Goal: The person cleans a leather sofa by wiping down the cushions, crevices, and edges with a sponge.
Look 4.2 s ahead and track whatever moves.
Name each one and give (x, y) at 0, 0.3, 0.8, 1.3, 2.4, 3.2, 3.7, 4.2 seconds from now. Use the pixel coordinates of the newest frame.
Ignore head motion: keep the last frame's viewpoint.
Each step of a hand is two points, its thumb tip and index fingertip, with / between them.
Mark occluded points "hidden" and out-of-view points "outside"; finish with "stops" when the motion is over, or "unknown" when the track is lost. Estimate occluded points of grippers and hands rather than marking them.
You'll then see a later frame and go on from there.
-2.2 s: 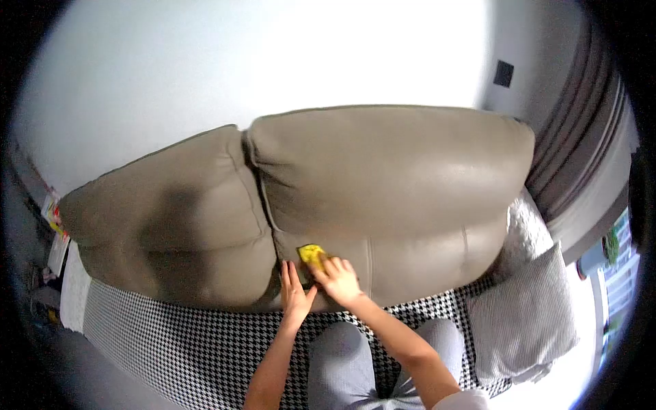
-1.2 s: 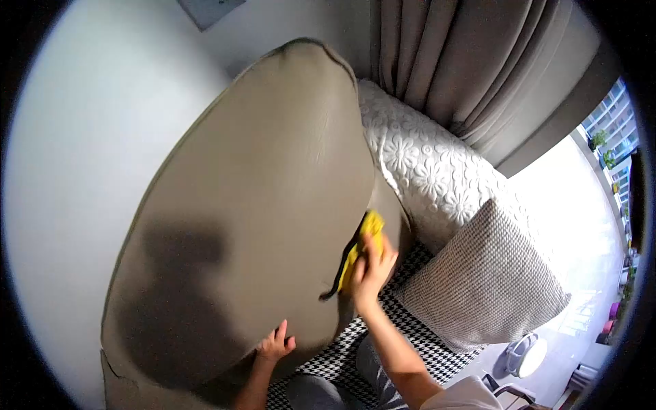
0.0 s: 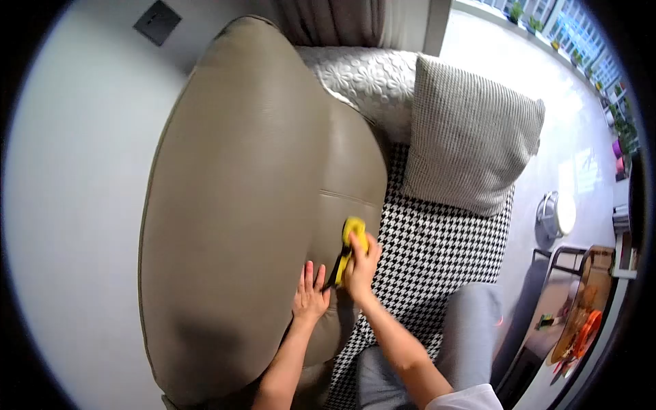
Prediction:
yellow and black cleaning cloth: (352, 241) (359, 239) (357, 283) (371, 245) (289, 365) (314, 368) (292, 367) (344, 357)
left hand: (329, 289)/(323, 267) (324, 287)/(317, 268) (315, 287)/(312, 267) (326, 286)/(321, 268) (298, 382)/(269, 374) (293, 388)/(280, 371) (288, 371)/(281, 364) (300, 364)/(301, 361)
right hand: (355, 255)/(352, 234) (363, 253)/(361, 231) (363, 293)/(357, 276) (374, 256)/(372, 244) (306, 364)/(293, 368) (331, 370)/(319, 371) (310, 368)/(293, 373) (360, 357)/(348, 359)

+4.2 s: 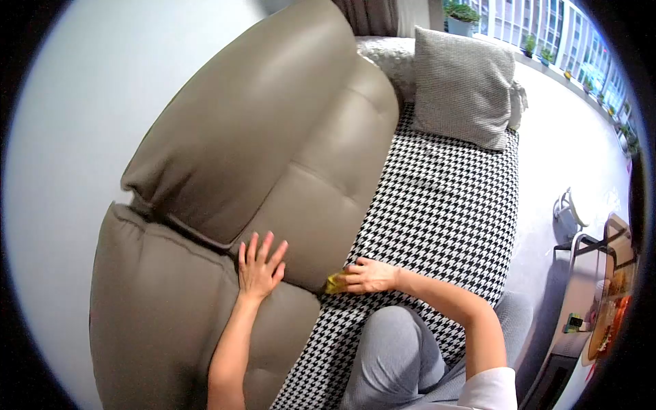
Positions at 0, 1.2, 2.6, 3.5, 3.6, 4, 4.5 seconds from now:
yellow and black cleaning cloth: (336, 282) (360, 257) (346, 191) (336, 181) (296, 197) (290, 171) (312, 199)
right hand: (356, 287)/(341, 286) (366, 239)/(358, 227) (354, 209)/(352, 193) (346, 200)/(341, 180) (317, 208)/(300, 193) (302, 190)/(285, 177) (330, 215)/(313, 201)

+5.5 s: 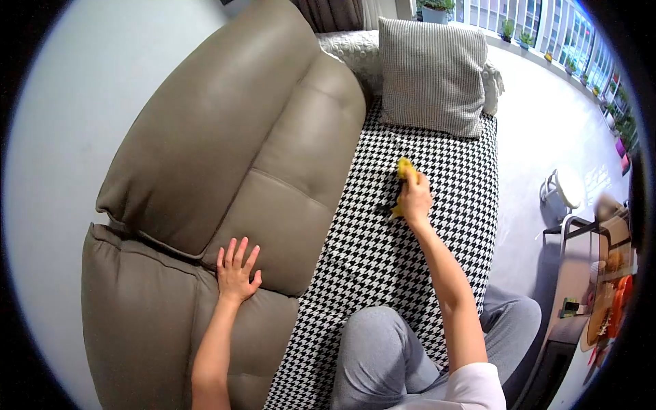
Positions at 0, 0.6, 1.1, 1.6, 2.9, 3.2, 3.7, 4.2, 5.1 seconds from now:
yellow and black cleaning cloth: (405, 176) (268, 262) (223, 278) (190, 262) (101, 240) (121, 220) (101, 236) (136, 245) (100, 227)
left hand: (256, 272)/(257, 247) (256, 273)/(256, 245) (225, 320)/(216, 301) stops
right hand: (407, 183)/(405, 170) (286, 273)/(266, 267) (242, 289)/(224, 283) (207, 277)/(190, 262) (127, 251)/(93, 234) (138, 239)/(120, 226) (115, 242)/(100, 230) (158, 256)/(136, 244) (121, 242)/(96, 228)

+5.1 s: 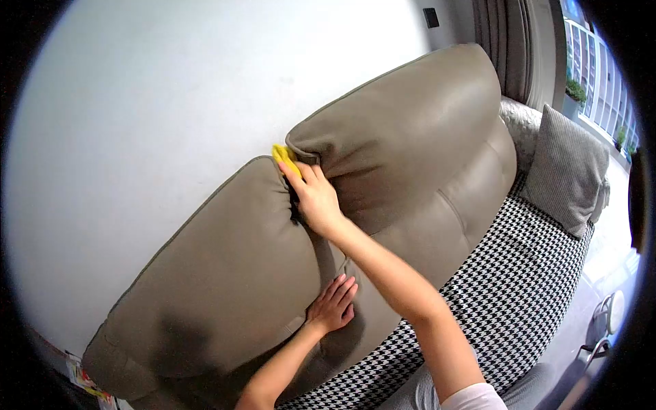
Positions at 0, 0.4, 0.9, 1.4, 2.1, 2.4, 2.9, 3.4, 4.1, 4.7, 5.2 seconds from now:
yellow and black cleaning cloth: (286, 161) (321, 205) (367, 273) (374, 256) (346, 240) (365, 262) (404, 316) (351, 246) (361, 247) (466, 284) (506, 265)
left hand: (349, 305)/(355, 284) (349, 304)/(355, 283) (350, 304)/(356, 285) (347, 304)/(354, 285) (350, 304)/(354, 287) (350, 303)/(357, 285) (351, 304)/(357, 284) (350, 304)/(355, 284) (366, 311)/(367, 284) (347, 312)/(354, 289) (347, 311)/(355, 288)
right hand: (302, 188)/(283, 160) (332, 230)/(324, 208) (373, 291)/(370, 277) (390, 278)/(378, 259) (357, 260)/(352, 241) (372, 279)/(374, 275) (400, 315)/(400, 306) (372, 267)/(351, 249) (385, 261)/(365, 250) (482, 294)/(470, 285) (509, 285)/(511, 263)

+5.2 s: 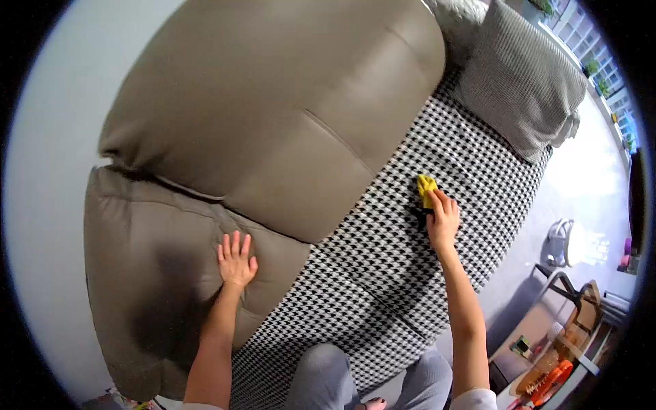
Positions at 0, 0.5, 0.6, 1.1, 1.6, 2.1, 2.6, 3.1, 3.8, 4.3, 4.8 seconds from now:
yellow and black cleaning cloth: (426, 192) (345, 252) (279, 294) (82, 284) (77, 255) (83, 197) (102, 236) (86, 215) (82, 225) (83, 254) (83, 237)
left hand: (251, 257)/(247, 235) (260, 280)/(253, 261) (255, 326)/(253, 305) (96, 330)/(85, 315) (101, 330)/(89, 312) (102, 330)/(90, 313) (104, 314)/(88, 288) (109, 311)/(92, 285) (114, 317)/(95, 293) (114, 319)/(96, 297) (120, 324)/(107, 311)
right hand: (433, 214)/(432, 191) (358, 266)/(355, 247) (299, 306)/(283, 289) (96, 291)/(81, 285) (87, 262)/(72, 251) (98, 209)/(79, 190) (113, 245)/(99, 223) (86, 227)/(86, 191) (86, 228)/(80, 218) (87, 255)/(80, 250) (86, 239)/(80, 232)

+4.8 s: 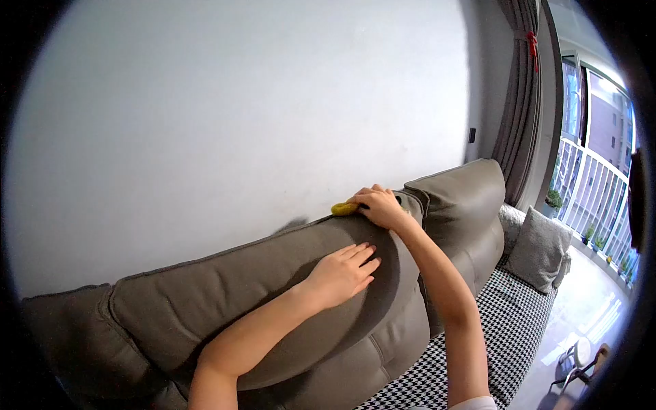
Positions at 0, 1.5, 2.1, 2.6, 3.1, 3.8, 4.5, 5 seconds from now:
yellow and black cleaning cloth: (345, 208) (415, 229) (396, 273) (402, 277) (418, 228) (437, 286) (411, 268) (417, 272)
left hand: (370, 278)/(375, 258) (376, 286)/(382, 255) (372, 297)/(385, 258) (372, 298)/(388, 259) unknown
right hand: (360, 211)/(348, 204) (416, 247)/(420, 230) (397, 286)/(394, 275) (401, 286)/(406, 275) (419, 238)/(423, 225) (437, 295)/(438, 285) (406, 279)/(412, 267) (412, 283)/(420, 271)

